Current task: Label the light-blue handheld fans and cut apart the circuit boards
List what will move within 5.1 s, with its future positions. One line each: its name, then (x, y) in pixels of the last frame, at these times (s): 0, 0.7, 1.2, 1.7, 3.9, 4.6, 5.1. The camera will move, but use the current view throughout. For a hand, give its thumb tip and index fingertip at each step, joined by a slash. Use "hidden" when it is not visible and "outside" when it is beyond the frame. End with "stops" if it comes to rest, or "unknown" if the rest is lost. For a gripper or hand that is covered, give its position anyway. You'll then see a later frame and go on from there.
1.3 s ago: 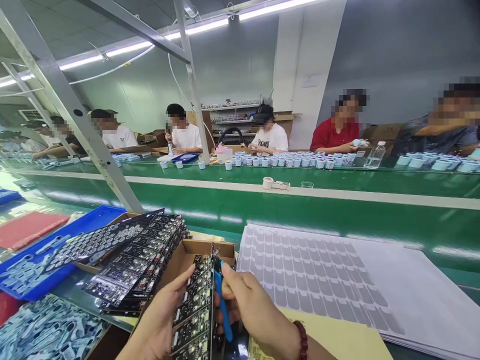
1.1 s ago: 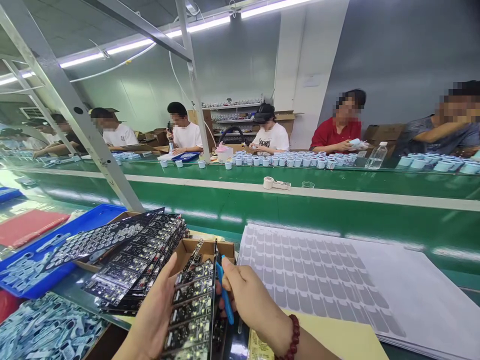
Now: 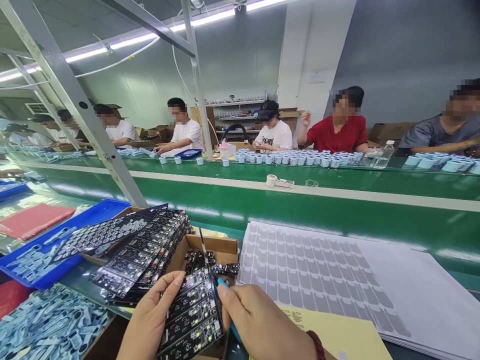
blue-handled cutters: (224, 295) (221, 309) (231, 270) (219, 297) (228, 296) (232, 291) (237, 282)
black circuit board panel: (192, 314) (188, 305) (192, 285) (183, 291) hidden hidden hidden
black circuit board panel: (143, 251) (143, 251) (143, 251) (143, 251) hidden hidden (196, 306)
left hand: (190, 276)/(186, 273) (190, 269)/(183, 270) (178, 265)/(189, 261) (180, 279)/(176, 278) unknown
right hand: (219, 283)/(230, 331) (219, 276)/(225, 320) (224, 260)/(229, 299) (212, 293)/(220, 345) (224, 285)/(225, 327) (226, 276)/(223, 322) (231, 270)/(236, 316)

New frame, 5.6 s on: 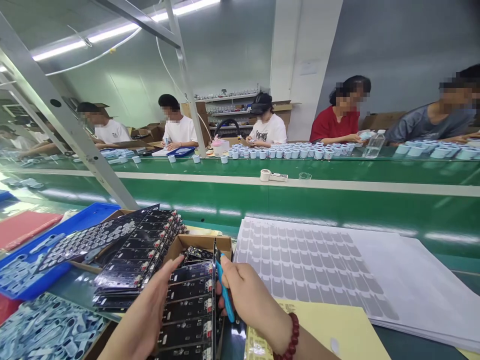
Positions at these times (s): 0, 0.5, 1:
blue-handled cutters: (223, 280) (215, 290) (217, 291)
right hand: (215, 250)/(222, 291) (205, 277)/(220, 323) (206, 265)/(215, 315)

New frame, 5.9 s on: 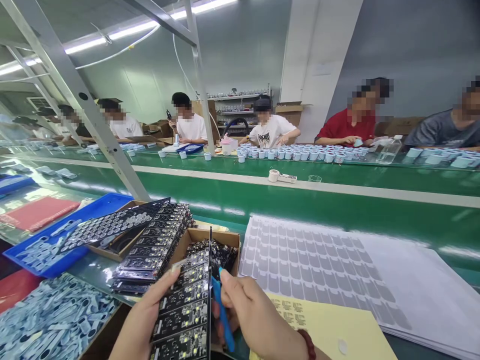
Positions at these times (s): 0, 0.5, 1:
right hand: (218, 263)/(224, 310) (215, 268)/(223, 323) (224, 262)/(227, 309)

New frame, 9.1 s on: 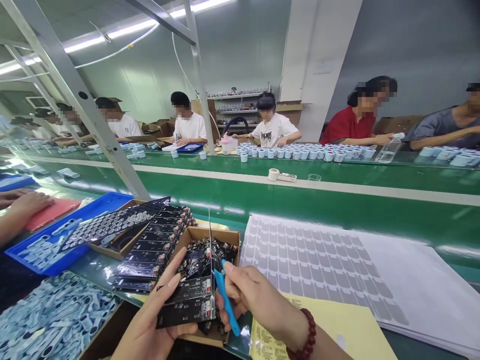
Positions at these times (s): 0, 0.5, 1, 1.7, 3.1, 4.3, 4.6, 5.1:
blue-handled cutters: (223, 290) (224, 294) (232, 295) (241, 277) (232, 305) (232, 306) (232, 304) (232, 300)
black circuit board panel: (187, 302) hidden hidden (189, 320) (183, 339) stops
right hand: (228, 254)/(237, 297) (222, 265)/(237, 303) (232, 266)/(245, 308) (231, 276)/(237, 303) (223, 308)/(237, 331) (222, 307)/(240, 332) (223, 306)/(237, 331) (223, 304)/(231, 326)

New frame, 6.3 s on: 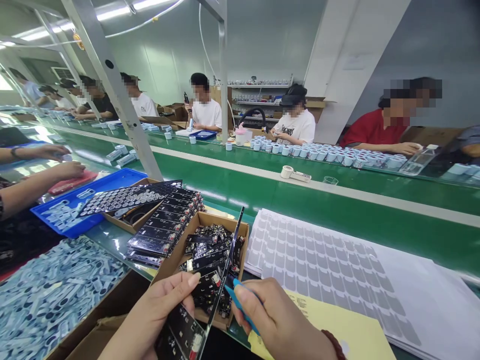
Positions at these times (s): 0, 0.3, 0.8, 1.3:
blue-handled cutters: (238, 298) (234, 302) (228, 310) (231, 319)
black circuit board panel: (190, 312) (195, 290) (194, 289) (198, 286)
left hand: (205, 270)/(188, 310) (201, 251)/(195, 250) (190, 268)/(182, 257) (199, 268)/(190, 279)
right hand: (232, 284)/(246, 327) (222, 340)/outside (230, 302)/(223, 340) (238, 287)/(235, 338)

